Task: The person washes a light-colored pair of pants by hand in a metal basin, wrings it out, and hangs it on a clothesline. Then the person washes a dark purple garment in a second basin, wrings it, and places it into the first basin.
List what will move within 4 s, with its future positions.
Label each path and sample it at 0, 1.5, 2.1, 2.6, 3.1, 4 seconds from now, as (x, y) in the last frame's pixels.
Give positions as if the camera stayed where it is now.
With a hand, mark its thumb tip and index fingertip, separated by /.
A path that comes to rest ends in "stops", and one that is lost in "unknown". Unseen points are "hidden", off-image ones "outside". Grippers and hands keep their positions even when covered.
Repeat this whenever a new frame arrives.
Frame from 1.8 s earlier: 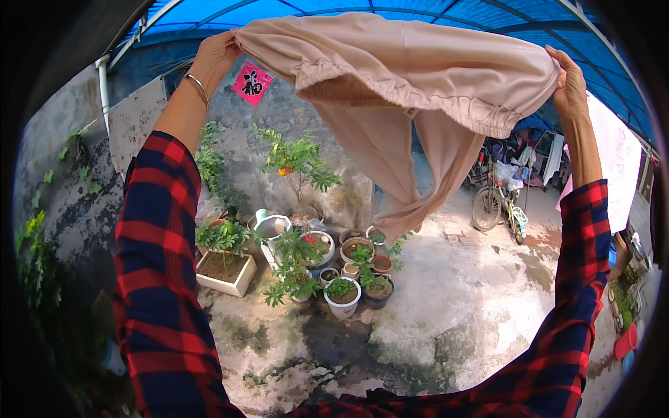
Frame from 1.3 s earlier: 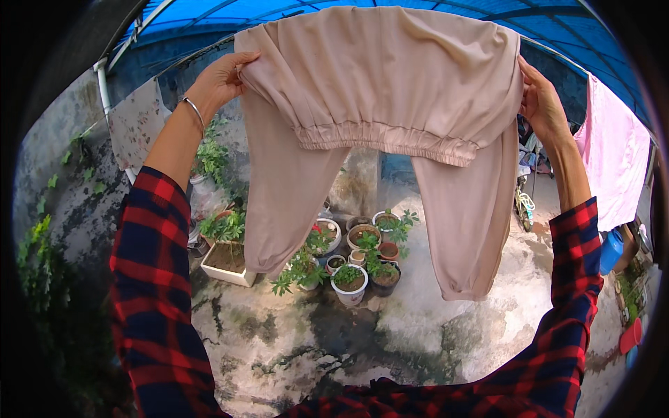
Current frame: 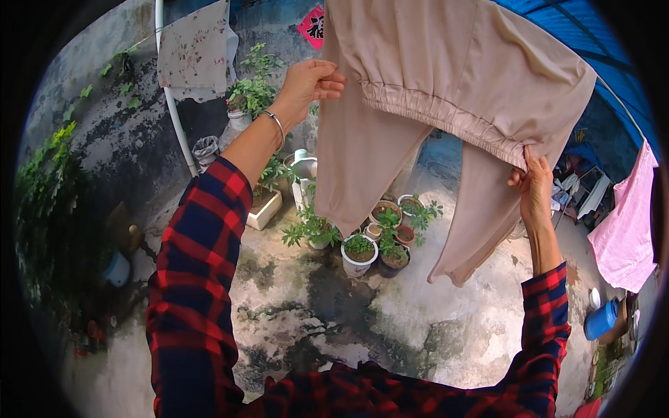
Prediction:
light beige pants: (439, 104) (419, 112) stops
left hand: (331, 70)/(334, 73) outside outside outside (134, 400)/(138, 400) (144, 370)/(148, 370)
right hand: (525, 150)/(521, 152) (173, 417)/(168, 411) (124, 384)/(123, 377) (159, 328)/(162, 316) (188, 250)/(195, 236) (208, 53)/(211, 39)

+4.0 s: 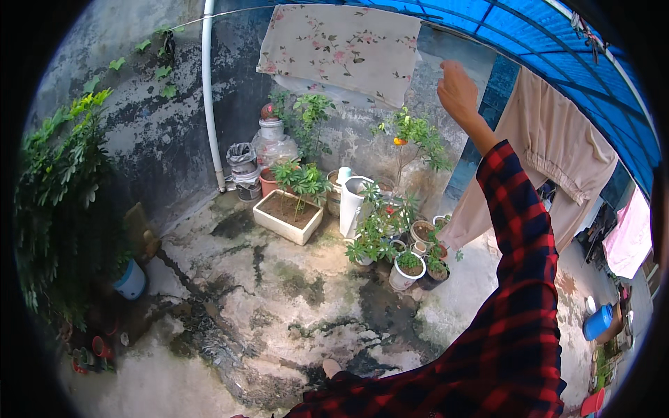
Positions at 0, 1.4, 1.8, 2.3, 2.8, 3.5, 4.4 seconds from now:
floral print cloth: (341, 52) (352, 54) (373, 53) (418, 74) (332, 83) hidden hidden
left hand: outside/(241, 416) (277, 368)/(276, 368) (274, 376)/(273, 375) (263, 407)/(263, 405) outside outside unknown
right hand: (442, 80)/(443, 67) (418, 31)/(422, 33) (446, 31)/(450, 31) (489, 65)/(498, 62) (221, 209)/(214, 195) (202, 385)/(200, 381) unknown

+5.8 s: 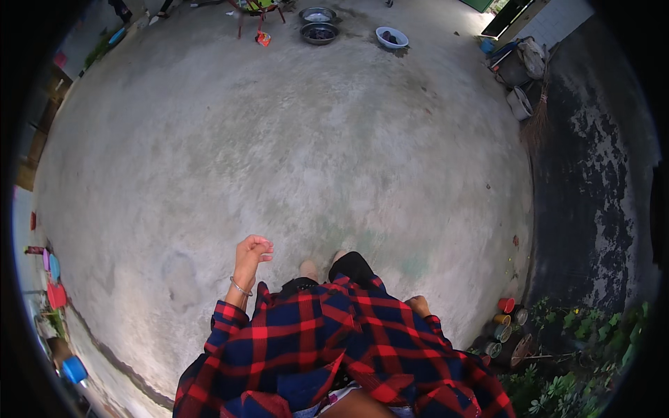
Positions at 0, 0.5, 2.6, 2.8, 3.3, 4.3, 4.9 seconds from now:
left hand: (265, 243)/(267, 243) (285, 139)/(286, 140) outside outside outside outside outside
right hand: (403, 302)/(405, 306) (415, 201)/(416, 204) (339, 29)/(340, 29) (332, 19)/(332, 20) (327, 10)/(328, 12) outside (304, 6)/(304, 6)

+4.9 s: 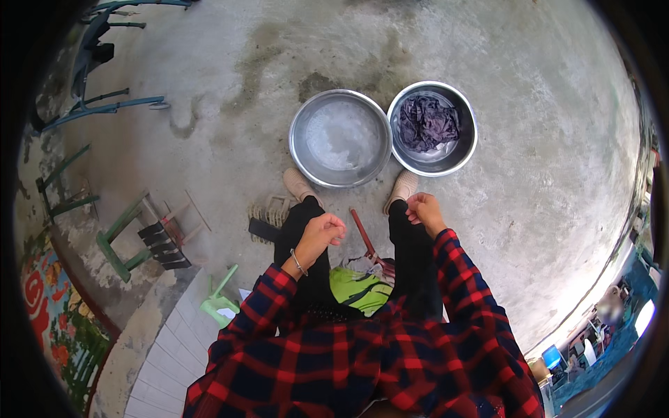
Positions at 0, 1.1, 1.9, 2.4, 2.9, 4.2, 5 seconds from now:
dark purple garment: (428, 123) (428, 123) (428, 123) (428, 123) (400, 135) (431, 142) (401, 160)
darker metal basin: (432, 129) (432, 129) (433, 127) (415, 138) (402, 155) stops
lighter metal basin: (340, 139) (312, 115) stops
left hand: (341, 226)/(342, 226) (336, 195)/(333, 187) (351, 200)/(350, 196) (355, 200)/(358, 195) (358, 198)/(357, 192) (375, 142)/(369, 134) (411, 175)/(423, 161)
right hand: (410, 205)/(408, 203) (314, 160)/(313, 163) (403, 162)/(408, 151) (378, 165)/(380, 158) (385, 154)/(394, 138) (444, 186)/(442, 170) (395, 204)/(411, 185)

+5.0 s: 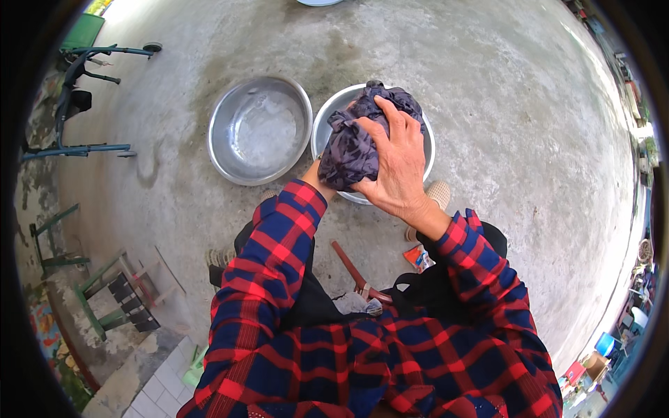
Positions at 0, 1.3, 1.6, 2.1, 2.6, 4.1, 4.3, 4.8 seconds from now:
dark purple garment: (361, 136) (379, 129) (378, 130) (400, 109) (386, 107) (404, 120) (400, 122) (387, 123)
left hand: (368, 128)/(381, 109) (373, 114)/(378, 103) (361, 97)/(376, 99) (367, 102)/(369, 91) (344, 84)/(361, 85) (383, 145)/(360, 96) (379, 140)/(364, 102) (368, 121)/(366, 96)
right hand: (352, 169)/(361, 120) (415, 128)/(417, 96) (404, 142)/(385, 122) (437, 97)/(419, 87) (425, 109)/(420, 99) (433, 100)/(427, 94) (432, 99)/(424, 96) (428, 104)/(421, 100)

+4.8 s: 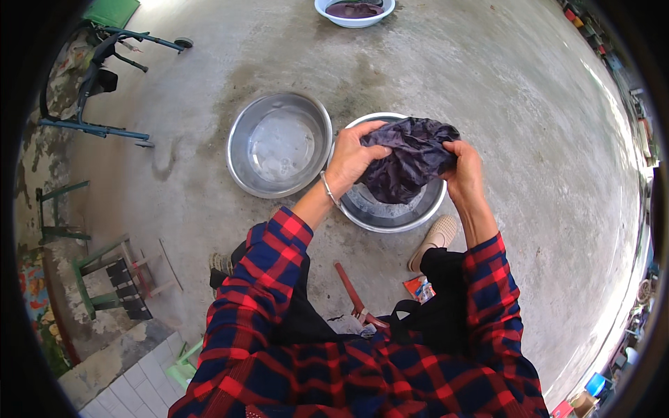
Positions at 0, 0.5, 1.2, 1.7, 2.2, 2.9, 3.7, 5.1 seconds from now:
dark purple garment: (406, 158) (399, 160) (403, 162) (426, 155) (394, 138) (410, 150) (376, 169) (414, 160)
left hand: (388, 152)/(388, 127) (382, 125)/(396, 114) (384, 126)/(392, 102) (390, 145)/(382, 98) (385, 110)/(397, 112) (341, 159)/(346, 148) (365, 184)/(377, 186) (395, 196)/(387, 168)
right hand: (446, 142)/(440, 137) (431, 162)/(423, 131) (442, 149)/(432, 144) (480, 120)/(469, 119) (433, 162)/(439, 122) (446, 128)/(438, 121) (414, 143)/(408, 146) (436, 128)/(427, 127)

